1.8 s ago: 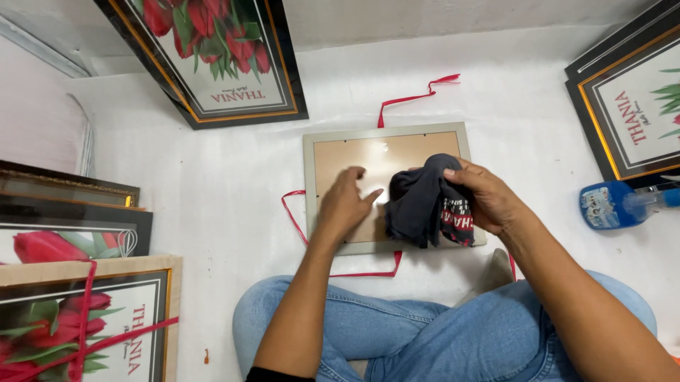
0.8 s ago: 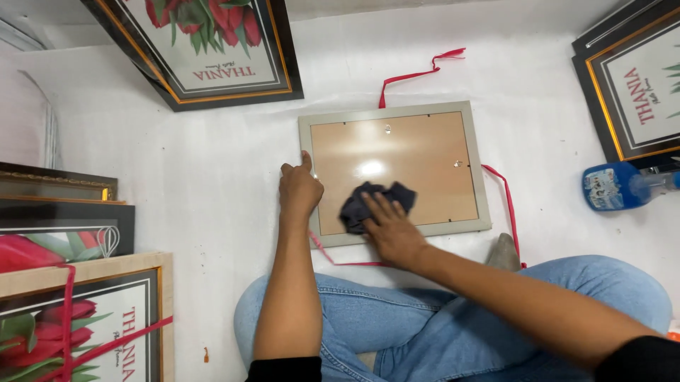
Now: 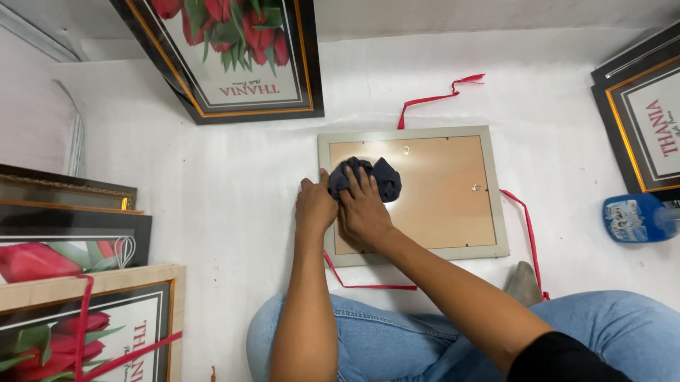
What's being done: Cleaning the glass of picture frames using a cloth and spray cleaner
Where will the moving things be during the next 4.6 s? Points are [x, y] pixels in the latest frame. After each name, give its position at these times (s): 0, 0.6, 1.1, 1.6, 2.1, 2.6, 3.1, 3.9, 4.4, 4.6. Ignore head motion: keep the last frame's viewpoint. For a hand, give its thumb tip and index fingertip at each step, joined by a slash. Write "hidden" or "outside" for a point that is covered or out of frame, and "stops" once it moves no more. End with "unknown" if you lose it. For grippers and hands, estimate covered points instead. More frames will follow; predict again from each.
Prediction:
dark cloth with red and white print: [364, 178] [474, 153] [346, 141] [372, 235] [472, 226] [376, 223] [411, 205] [433, 144] [375, 155] [342, 155]
right hand: [342, 206]/[341, 189] [453, 167]/[457, 157] [331, 165]/[327, 158] [370, 267]/[358, 256] [449, 236]/[456, 226] [373, 250]/[362, 237] [391, 233]/[389, 214] [417, 164]/[417, 151] [356, 179]/[356, 162] [332, 181]/[326, 170]

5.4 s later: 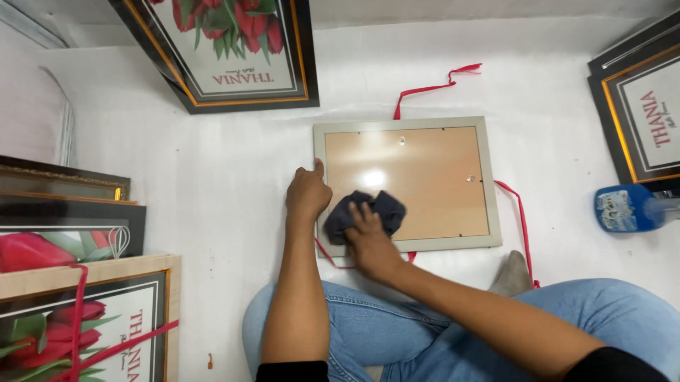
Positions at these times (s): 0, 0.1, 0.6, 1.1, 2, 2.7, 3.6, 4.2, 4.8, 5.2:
dark cloth with red and white print: [365, 215] [353, 224] [472, 219] [353, 222] [350, 145] [547, 203] [429, 157] [374, 201] [445, 223] [455, 159]
right hand: [354, 246]/[344, 226] [344, 253]/[334, 237] [459, 231]/[457, 215] [346, 248]/[334, 236] [338, 170]/[333, 156] [553, 205]/[555, 205] [389, 179]/[399, 161] [367, 245]/[365, 230] [417, 263]/[428, 235] [431, 164]/[442, 147]

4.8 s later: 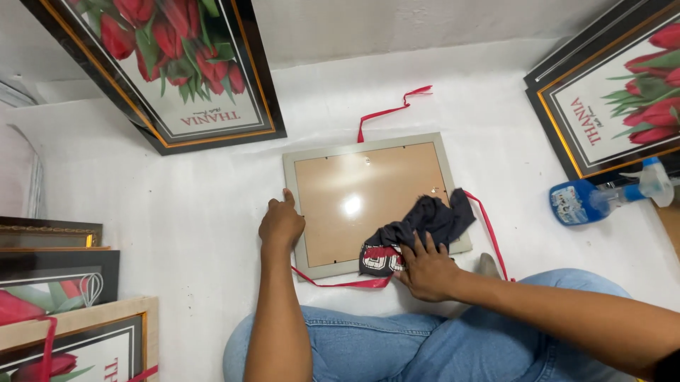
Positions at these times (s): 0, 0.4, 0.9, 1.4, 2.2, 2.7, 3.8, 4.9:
dark cloth with red and white print: [420, 231] [418, 170] [361, 240] [339, 195] [543, 200] [538, 169] stops
black and gold tulip picture frame with tan back: [374, 205] [375, 204] [372, 203] [375, 204] [382, 204] [376, 192] [377, 198] [398, 166]
left hand: [293, 217]/[284, 194] [295, 218]/[285, 196] [291, 216]/[285, 194] [292, 217]/[287, 195] [287, 208]/[271, 188] [296, 224]/[285, 245] [300, 211]/[287, 226] [307, 185]/[303, 193]
right hand: [396, 273]/[404, 244] [397, 176]/[407, 160] [346, 275]/[346, 261] [335, 223]/[323, 211] [534, 173]/[541, 143] [444, 171]/[449, 176] [444, 174]/[452, 181] [478, 130]/[468, 146]

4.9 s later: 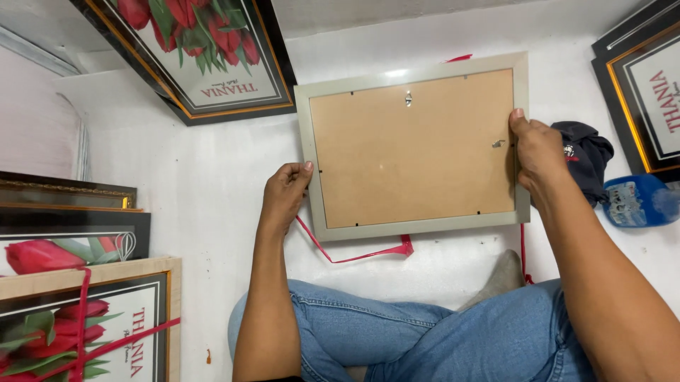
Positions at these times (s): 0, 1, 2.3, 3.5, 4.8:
dark cloth with red and white print: [582, 157] [582, 157] [582, 157] [582, 157] [606, 192]
black and gold tulip picture frame with tan back: [414, 149] [466, 80] [434, 176] [412, 178] [406, 194]
left hand: [313, 165]/[313, 173] [280, 156]/[355, 168] [310, 183]/[323, 174] [347, 282]/[327, 279] [343, 215]/[332, 203]
right hand: [517, 110]/[505, 128] [662, 70]/[630, 91] [545, 124]/[551, 146] [491, 154]/[498, 166] [554, 150]/[556, 146]

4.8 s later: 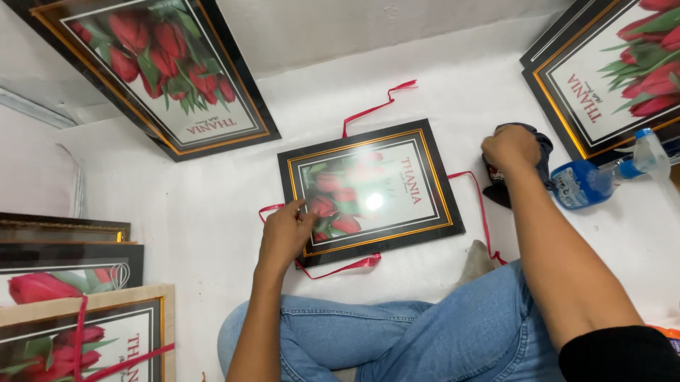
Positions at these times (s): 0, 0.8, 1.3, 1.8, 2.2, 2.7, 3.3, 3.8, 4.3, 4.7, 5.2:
dark cloth with red and white print: [516, 164] [353, 194] [225, 230] [319, 212] [235, 230] [308, 194] [137, 213] [306, 169] [241, 149] [292, 120] [281, 197]
black and gold tulip picture frame with tan back: [369, 191] [362, 185] [361, 187] [359, 186] [363, 189] [359, 194] [352, 188] [355, 192] [360, 195] [355, 197] [356, 189]
left hand: [316, 215]/[307, 207] [306, 235]/[294, 230] [292, 228]/[290, 223] [297, 229]/[290, 222] [296, 231]/[289, 226] [296, 215]/[281, 213] [289, 216]/[273, 203] [292, 216]/[277, 198] [291, 220]/[284, 204] [293, 219]/[280, 207] [292, 213]/[285, 203]
right hand: [493, 144]/[496, 141] [405, 207]/[416, 185] [304, 257]/[308, 242] [408, 210]/[410, 198] [300, 258]/[306, 239] [403, 189]/[418, 171] [287, 208]/[286, 190] [399, 160]/[411, 142] [278, 183]/[278, 162] [380, 157]/[374, 136] [399, 226]/[382, 205]

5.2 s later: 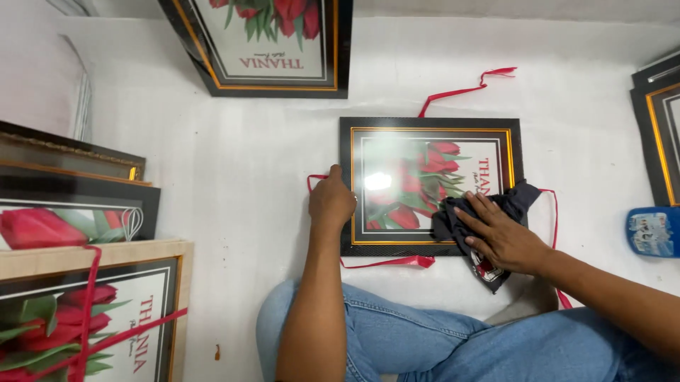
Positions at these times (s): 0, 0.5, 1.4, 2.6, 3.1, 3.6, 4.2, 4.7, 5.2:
dark cloth with red and white print: [483, 225] [386, 219] [491, 227] [382, 173] [500, 165] [449, 218] [398, 168] [486, 183] [399, 208]
right hand: [469, 239]/[455, 210] [352, 251]/[336, 238] [471, 227]/[465, 198] [378, 184]/[369, 159] [505, 176]/[502, 153] [440, 239]/[427, 213] [394, 185]/[386, 161] [481, 204]/[481, 175] [402, 223]/[384, 193]

